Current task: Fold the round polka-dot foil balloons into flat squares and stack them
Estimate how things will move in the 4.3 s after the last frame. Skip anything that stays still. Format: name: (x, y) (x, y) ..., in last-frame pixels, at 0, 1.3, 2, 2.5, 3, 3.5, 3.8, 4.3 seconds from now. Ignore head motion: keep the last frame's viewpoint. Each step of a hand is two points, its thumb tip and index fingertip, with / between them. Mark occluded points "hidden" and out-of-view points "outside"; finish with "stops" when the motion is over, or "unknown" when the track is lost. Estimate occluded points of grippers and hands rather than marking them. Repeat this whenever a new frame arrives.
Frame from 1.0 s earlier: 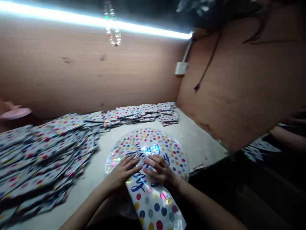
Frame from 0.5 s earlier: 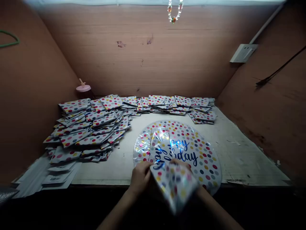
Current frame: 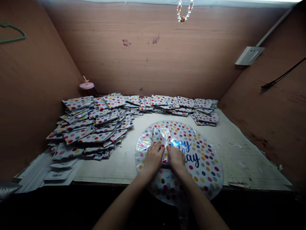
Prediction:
polka-dot foil balloon: (163, 147) (169, 154) (161, 151) (166, 154) (161, 159) stops
left hand: (159, 154)/(163, 147) (162, 154)/(165, 145) (150, 144)/(153, 140) (168, 154)/(166, 142) (160, 165)/(158, 149) (148, 149)/(153, 146) (148, 146)/(152, 145) (156, 149)/(155, 141)
right hand: (169, 147)/(171, 150) (174, 147)/(174, 151) (165, 152)/(169, 141) (168, 152)/(169, 142) (165, 162)/(166, 149) stops

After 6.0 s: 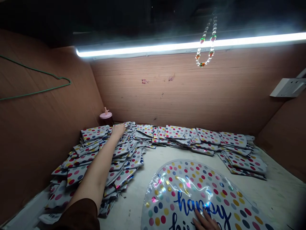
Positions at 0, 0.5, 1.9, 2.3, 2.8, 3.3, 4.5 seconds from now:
polka-dot foil balloon: (199, 208) outside (196, 217) (198, 218) (197, 217) (195, 212) (192, 187)
left hand: (128, 128)/(126, 126) outside outside outside outside outside (155, 187)/(153, 190)

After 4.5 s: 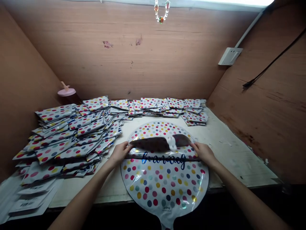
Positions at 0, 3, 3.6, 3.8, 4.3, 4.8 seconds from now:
polka-dot foil balloon: (163, 142) (178, 176) (159, 155) (158, 158) (158, 157) (161, 161)
left hand: (132, 145)/(131, 148) (155, 144)/(164, 146) (148, 169)/(149, 165) (149, 162)/(144, 152) (163, 189)/(163, 158) (148, 163)/(149, 164)
right hand: (192, 144)/(193, 150) (178, 155)/(206, 142) (171, 163)/(170, 171) (168, 158)/(171, 166) (173, 178)/(164, 167) (170, 155)/(169, 159)

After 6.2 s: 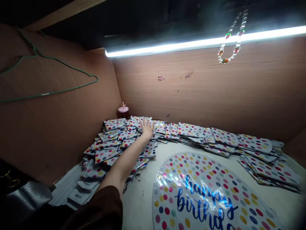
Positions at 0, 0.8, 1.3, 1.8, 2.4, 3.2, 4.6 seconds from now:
polka-dot foil balloon: (203, 201) (209, 211) (202, 197) (212, 205) (206, 198) (206, 184) (208, 187)
left hand: (154, 129)/(153, 121) outside outside (170, 208)/(174, 203) (172, 198)/(171, 189) (178, 191)/(167, 162) (172, 174)/(172, 174)

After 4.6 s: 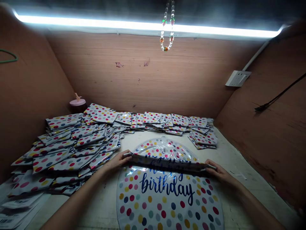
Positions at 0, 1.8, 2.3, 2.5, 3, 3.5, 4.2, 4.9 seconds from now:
polka-dot foil balloon: (166, 163) outside (150, 201) (144, 179) (145, 184) (147, 216) (142, 192) outside
left hand: (132, 160)/(134, 160) (148, 196)/(160, 195) (139, 210)/(141, 201) (135, 196)/(132, 182) (152, 199)/(152, 177) outside/(141, 224) (141, 190)/(144, 175) (129, 225)/(133, 204)
right hand: (206, 170)/(204, 170) (172, 212)/(165, 202) (162, 202)/(160, 205) (158, 182)/(159, 188) (161, 207)/(154, 191) outside (145, 191)/(146, 175) outside/(140, 218)

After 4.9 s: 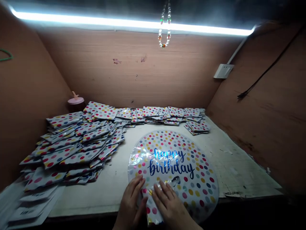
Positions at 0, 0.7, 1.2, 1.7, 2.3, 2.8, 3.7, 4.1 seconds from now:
polka-dot foil balloon: (155, 204) (196, 125) (199, 127) stops
polka-dot foil balloon: (172, 168) (172, 168) (173, 166) (174, 166) (164, 156) (167, 151) (169, 155) (169, 154)
right hand: (160, 211)/(152, 190) (202, 129)/(196, 120) outside/(191, 221) (191, 192)/(195, 197) (175, 146)/(176, 149) (177, 139)/(178, 141) (189, 152)/(186, 147) (189, 167)/(180, 157)

